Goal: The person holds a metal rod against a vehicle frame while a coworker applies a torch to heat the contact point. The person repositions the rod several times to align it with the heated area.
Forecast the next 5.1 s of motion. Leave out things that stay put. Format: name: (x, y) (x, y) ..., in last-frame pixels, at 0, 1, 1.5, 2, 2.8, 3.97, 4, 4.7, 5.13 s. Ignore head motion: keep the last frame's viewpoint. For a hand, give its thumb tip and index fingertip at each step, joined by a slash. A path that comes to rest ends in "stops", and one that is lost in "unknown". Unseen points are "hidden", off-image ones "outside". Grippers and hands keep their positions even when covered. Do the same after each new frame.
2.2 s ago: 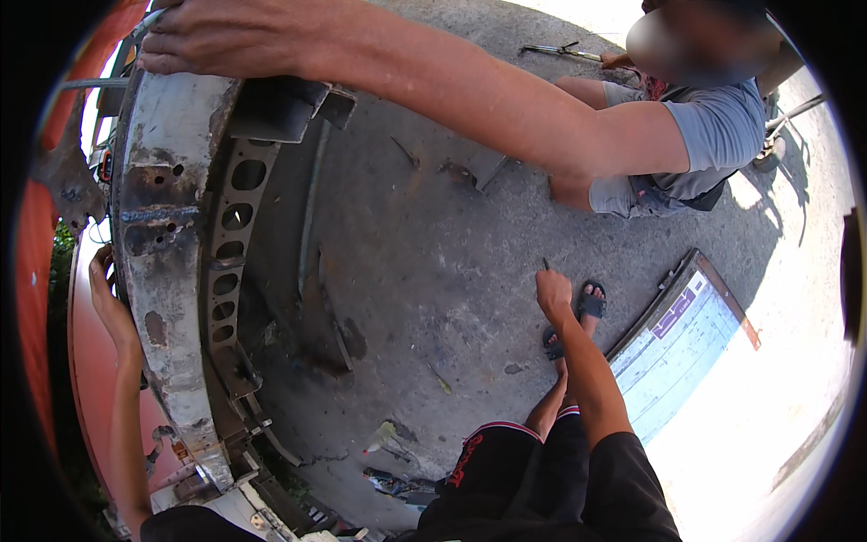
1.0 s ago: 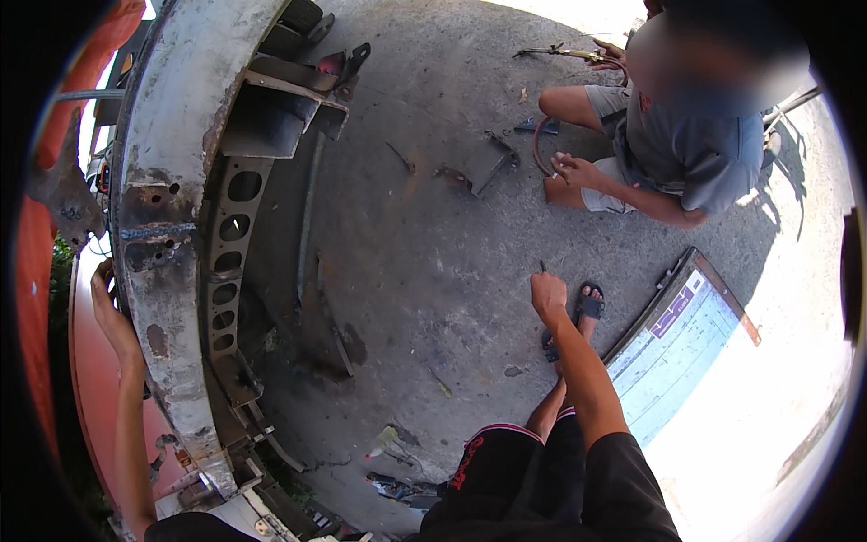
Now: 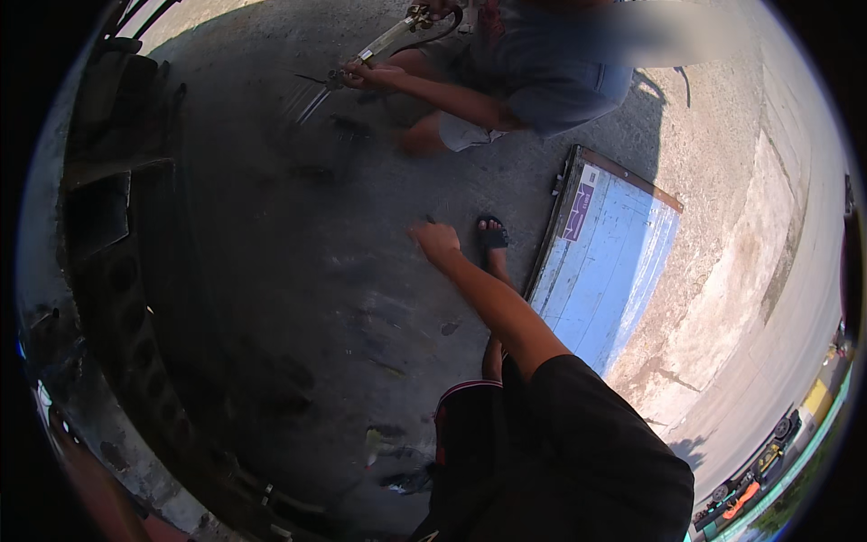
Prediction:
long flat dark metal bar: (431, 221) (426, 222) (436, 225) (444, 222) (458, 211) (457, 226) (459, 225) (497, 230) (499, 229)
right hand: (431, 242)/(429, 242) (419, 243)/(417, 242) (435, 249)/(432, 251) (459, 242)/(459, 243) (468, 220)/(467, 223) (453, 255)/(450, 254) (455, 254)/(452, 254) (506, 242)/(507, 242) (514, 248)/(513, 239)

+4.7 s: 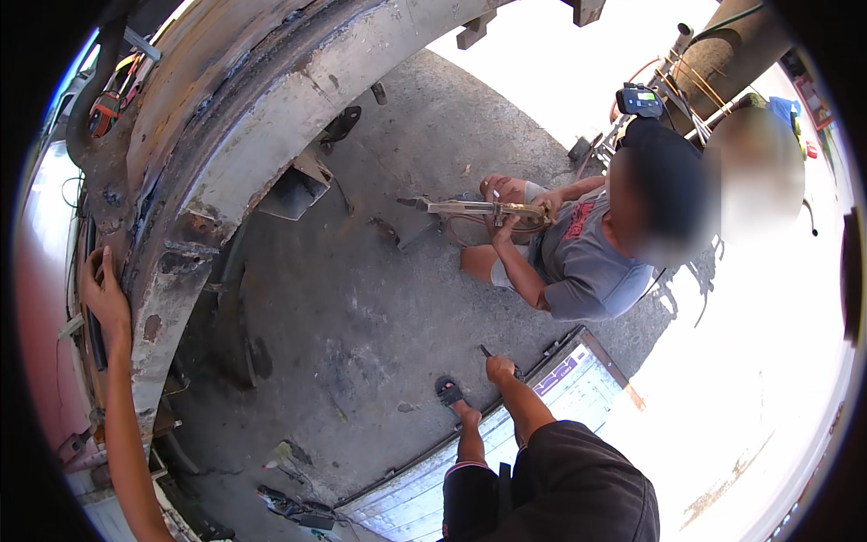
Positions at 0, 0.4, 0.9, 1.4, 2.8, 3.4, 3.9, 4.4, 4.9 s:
long flat dark metal bar: (489, 355) (492, 355) (508, 368) (503, 355) (432, 356) (456, 302) (446, 330) stops
brass cylinder latch with bent rod: hidden hidden (110, 265) (222, 521) (292, 500) (421, 344) (417, 345) (410, 349) (410, 353)
left hand: (105, 251)/(101, 248) (108, 246)/(104, 248) (116, 262)/(111, 263) (216, 512)/(216, 511) (278, 490)/(282, 489) (419, 342)/(425, 342) (415, 345)/(420, 341) (404, 349)/(408, 343) (402, 352)/(407, 349)
right hand: (491, 368)/(491, 367) (494, 375)/(497, 368) (517, 377)/(524, 373) (518, 360)/(523, 360) (450, 376)/(448, 366) (506, 314)/(501, 304) (465, 314)/(463, 304) (420, 355)/(411, 347) (416, 358)/(409, 353)

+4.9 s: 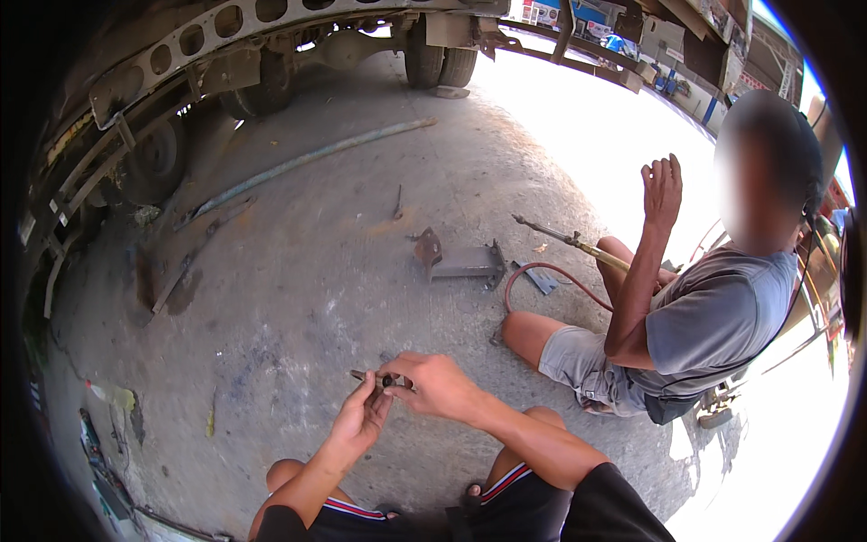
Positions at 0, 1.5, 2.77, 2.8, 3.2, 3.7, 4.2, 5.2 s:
brass cylinder latch with bent rod: (385, 381) (377, 351) (373, 355) (374, 355) (373, 352) (373, 360) (371, 367) (374, 374)
left hand: (368, 374)/(378, 376) (361, 353)/(371, 346) (357, 357)/(370, 349) (358, 357)/(371, 350) (359, 355)/(369, 348) (359, 359)/(372, 355) (356, 365)/(368, 360) (367, 376)/(377, 368)
right hand: (394, 391)/(387, 373) (394, 360)/(391, 340) (406, 363)/(393, 323) (406, 362)/(394, 321) (422, 330)/(429, 317) (385, 376)/(389, 354) (386, 384)/(389, 363) (389, 390)/(390, 370)

